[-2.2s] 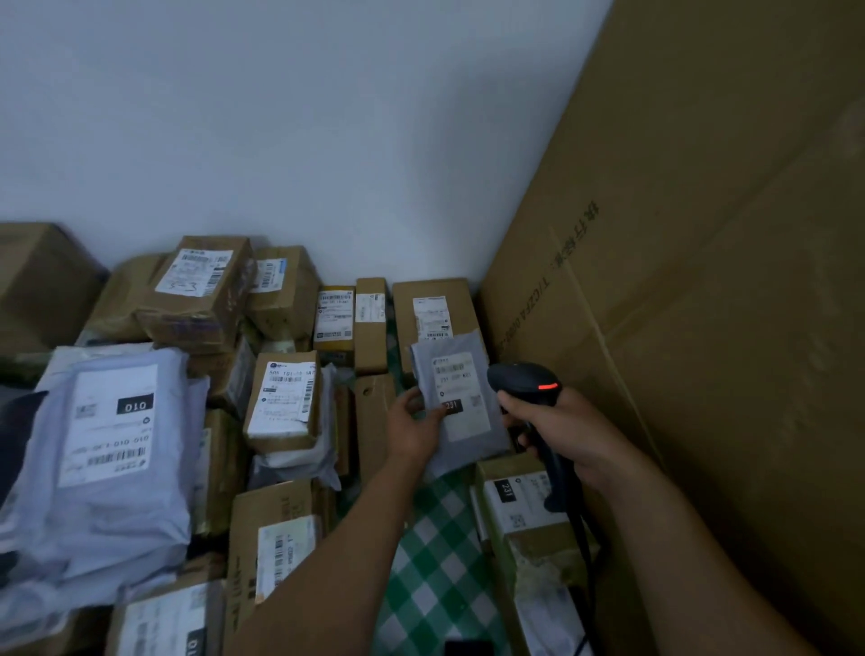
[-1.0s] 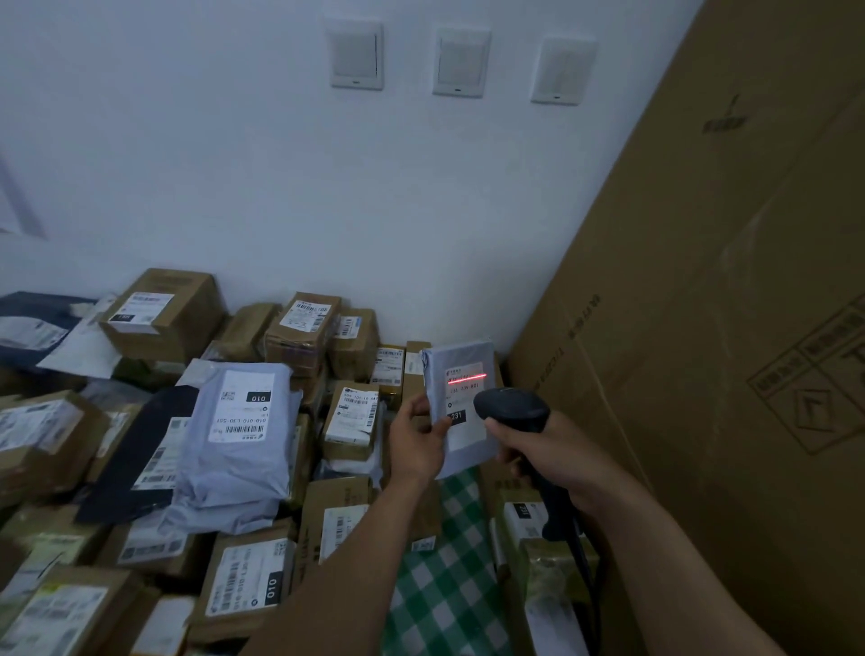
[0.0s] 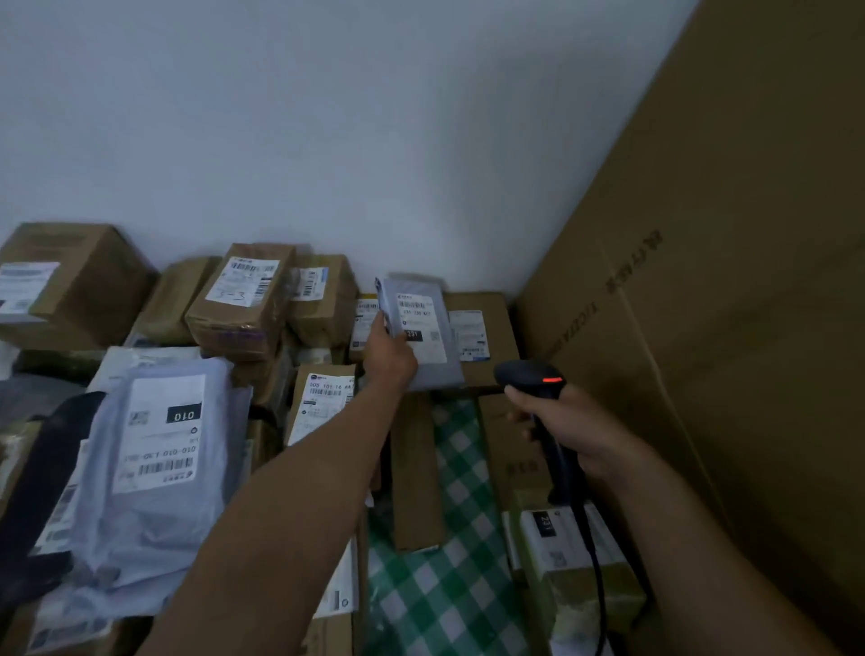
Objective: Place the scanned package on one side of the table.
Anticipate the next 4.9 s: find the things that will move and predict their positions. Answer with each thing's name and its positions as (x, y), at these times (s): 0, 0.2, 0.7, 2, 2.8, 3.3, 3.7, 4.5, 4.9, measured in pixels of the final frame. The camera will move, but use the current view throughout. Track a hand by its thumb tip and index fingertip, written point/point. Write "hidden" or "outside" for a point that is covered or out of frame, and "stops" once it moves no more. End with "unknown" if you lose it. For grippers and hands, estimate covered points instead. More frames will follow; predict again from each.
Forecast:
black handheld barcode scanner: (539, 402) (531, 394) (561, 422) (571, 437) (566, 458) (572, 416) (572, 399) (595, 459) (622, 492)
small grey plastic mailer: (420, 333) (417, 309) (410, 333) stops
long brown box with printed text and end label: (518, 457) (518, 457) (518, 457) (456, 373) (432, 308) (462, 315) (486, 318) (512, 400) (512, 400)
box wrapped in yellowish tape: (574, 561) (574, 561) (574, 561) (574, 561) (574, 561) (574, 561) (574, 561) (545, 494) (512, 494)
left hand: (400, 332)/(395, 314) (396, 322)/(391, 300) (496, 423)/(484, 413) (451, 372)/(411, 334) (420, 286)/(375, 254) (444, 293)/(409, 272) (464, 305)/(456, 292) (548, 536)/(521, 472) (515, 507)/(490, 461)
right hand: (505, 390)/(506, 395) (500, 386)/(500, 392) (529, 411)/(530, 418) (535, 424)/(538, 416) (520, 461)/(525, 439) (532, 411)/(534, 404) (540, 390)/(540, 394) (559, 448)/(559, 453) (582, 480)/(578, 490)

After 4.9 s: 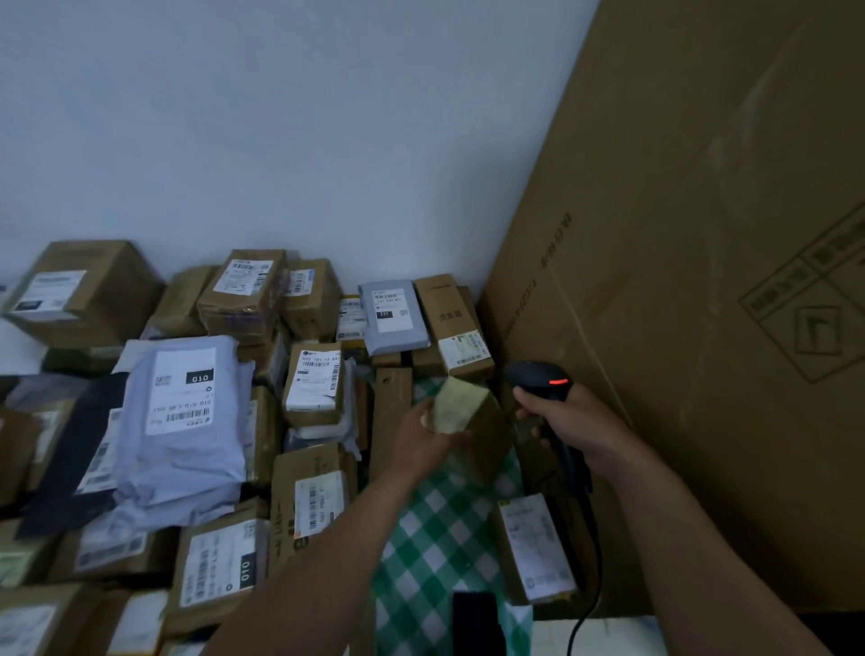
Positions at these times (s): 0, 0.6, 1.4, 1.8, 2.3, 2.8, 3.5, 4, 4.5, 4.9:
black handheld barcode scanner: (546, 400) (536, 360) (520, 358) (483, 383) (483, 384) (521, 411) (543, 442) (555, 435) (493, 396) (487, 392)
box wrapped in yellowish tape: (472, 427) (454, 373) (425, 334) (398, 328) (397, 335) (456, 433) (450, 445) stops
small brown box with large white label: (535, 546) (535, 546) (535, 546) (535, 546) (535, 546) (535, 546) (534, 550) (511, 474) (441, 367) (437, 368)
left hand: (472, 433)/(452, 402) (447, 423)/(428, 355) (398, 340)/(389, 305) (382, 324)/(375, 294) (381, 327)/(375, 301) (451, 435)/(445, 417) (526, 527)/(503, 504) (490, 464)/(481, 441) (435, 366)/(419, 338) (430, 367)/(417, 336)
right hand: (515, 394)/(516, 406) (500, 334)/(508, 339) (483, 362)/(496, 340) (456, 405)/(466, 361) (455, 412)/(466, 362) (489, 425)/(502, 400) (516, 447)/(521, 433) (524, 438)/(527, 437) (466, 410)/(472, 379) (458, 407)/(469, 373)

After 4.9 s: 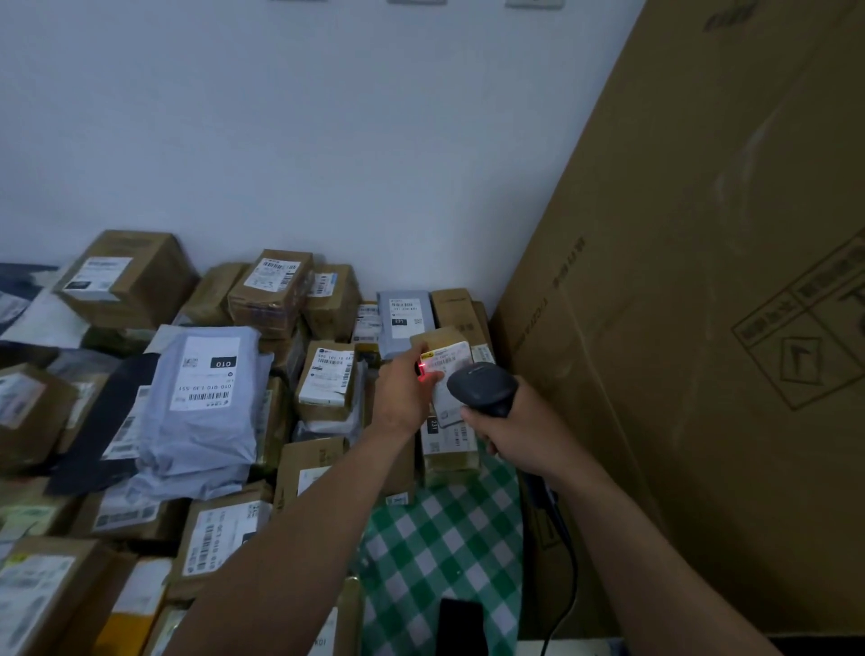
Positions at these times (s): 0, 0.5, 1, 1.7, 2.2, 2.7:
black handheld barcode scanner: (488, 398) (498, 410) (501, 433) (490, 592) (461, 591) (444, 616)
small brown box with large white label: (445, 375) (440, 403) (440, 407) (440, 415) stops
black smartphone: (461, 629) (461, 629) (461, 629) outside outside outside
left hand: (438, 372)/(427, 342) (428, 392)/(424, 376) (435, 403)/(425, 374) outside/(437, 620) outside (426, 632)/(420, 623)
right hand: (459, 409)/(473, 379) (467, 417)/(483, 400) (471, 437)/(494, 418) (464, 592)/(470, 598) (441, 604)/(457, 599) (427, 620)/(454, 607)

